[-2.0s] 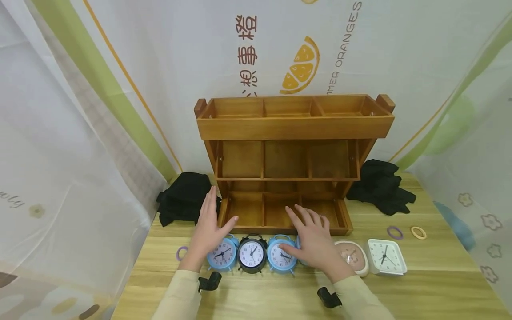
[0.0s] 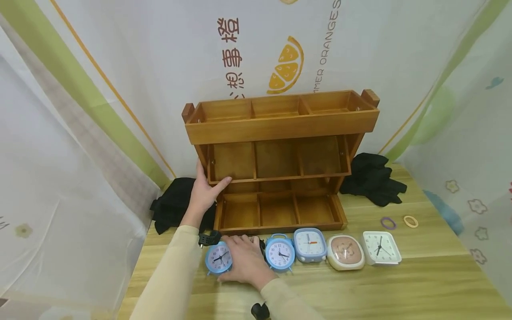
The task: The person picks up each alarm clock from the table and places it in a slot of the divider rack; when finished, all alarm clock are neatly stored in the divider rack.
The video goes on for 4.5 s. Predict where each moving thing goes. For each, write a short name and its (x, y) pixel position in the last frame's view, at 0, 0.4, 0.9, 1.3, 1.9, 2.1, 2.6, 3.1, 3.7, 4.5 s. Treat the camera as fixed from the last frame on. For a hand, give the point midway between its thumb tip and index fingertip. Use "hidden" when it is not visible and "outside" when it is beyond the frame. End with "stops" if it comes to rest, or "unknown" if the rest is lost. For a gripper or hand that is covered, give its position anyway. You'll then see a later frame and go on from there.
round blue alarm clock: (219, 258) (218, 258) (218, 258) (218, 257) (222, 246) (225, 239) (233, 223) (233, 216) stops
right hand: (218, 259) (217, 260) (217, 261) (215, 259) (217, 248) (221, 240) (230, 223) (231, 216) stops

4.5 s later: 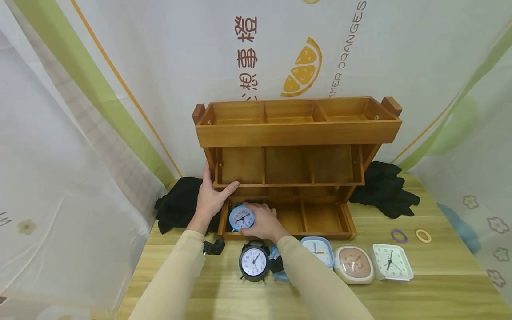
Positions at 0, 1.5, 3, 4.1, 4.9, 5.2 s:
round black alarm clock: (254, 262) (254, 262) (254, 263) (256, 258) (271, 236) (276, 230)
right hand: (240, 217) (247, 236) (250, 265) (251, 260) (266, 239) (272, 233)

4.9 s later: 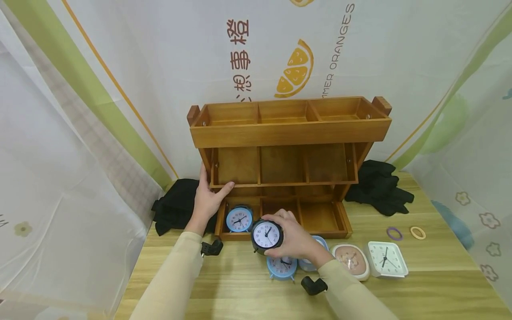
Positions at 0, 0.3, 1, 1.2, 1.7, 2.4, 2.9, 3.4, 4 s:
round black alarm clock: (266, 235) (272, 229) (279, 214) (280, 214) (280, 215) stops
right hand: (262, 238) (268, 232) (277, 214) (277, 215) (278, 216) (278, 217) (279, 218) (281, 227) (280, 247)

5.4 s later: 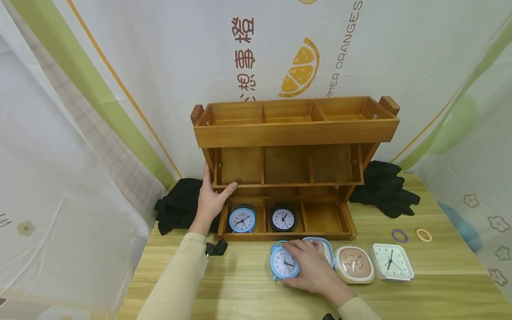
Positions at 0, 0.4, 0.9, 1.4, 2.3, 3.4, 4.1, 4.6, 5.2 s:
round blue alarm clock: (285, 262) (285, 265) (288, 257) (304, 235) (317, 215) (324, 215) stops
right hand: (281, 264) (280, 267) (281, 259) (300, 236) (316, 217) (322, 216) (323, 217) (323, 217) (317, 238)

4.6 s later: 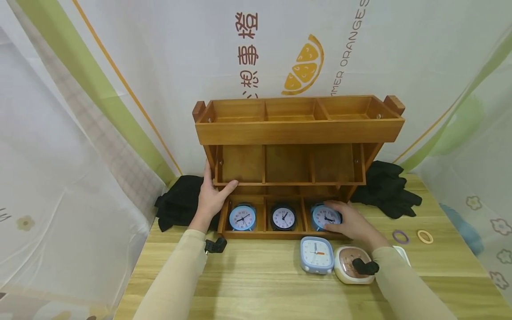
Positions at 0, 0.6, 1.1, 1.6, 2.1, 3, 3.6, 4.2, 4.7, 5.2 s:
square light blue alarm clock: (317, 253) (317, 253) (318, 254) (315, 259) (309, 264) (299, 249) (284, 214) (261, 181) (246, 166) (242, 163)
right hand: (324, 216) (318, 238) (312, 255) (309, 261) (302, 265) (295, 251) (280, 218) (257, 184) (243, 167) (239, 163)

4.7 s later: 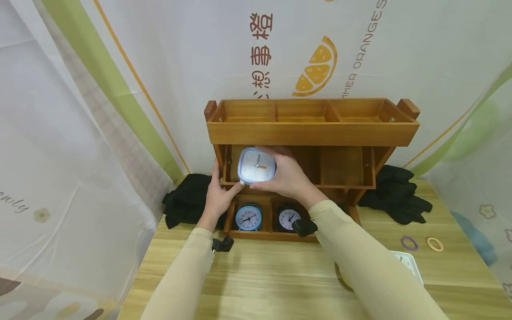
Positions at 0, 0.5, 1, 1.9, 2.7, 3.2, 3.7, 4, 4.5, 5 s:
right hand: (252, 167) (248, 163) (248, 163) (248, 169) (285, 200) (307, 220) (333, 252) (343, 262) (350, 270) (351, 271)

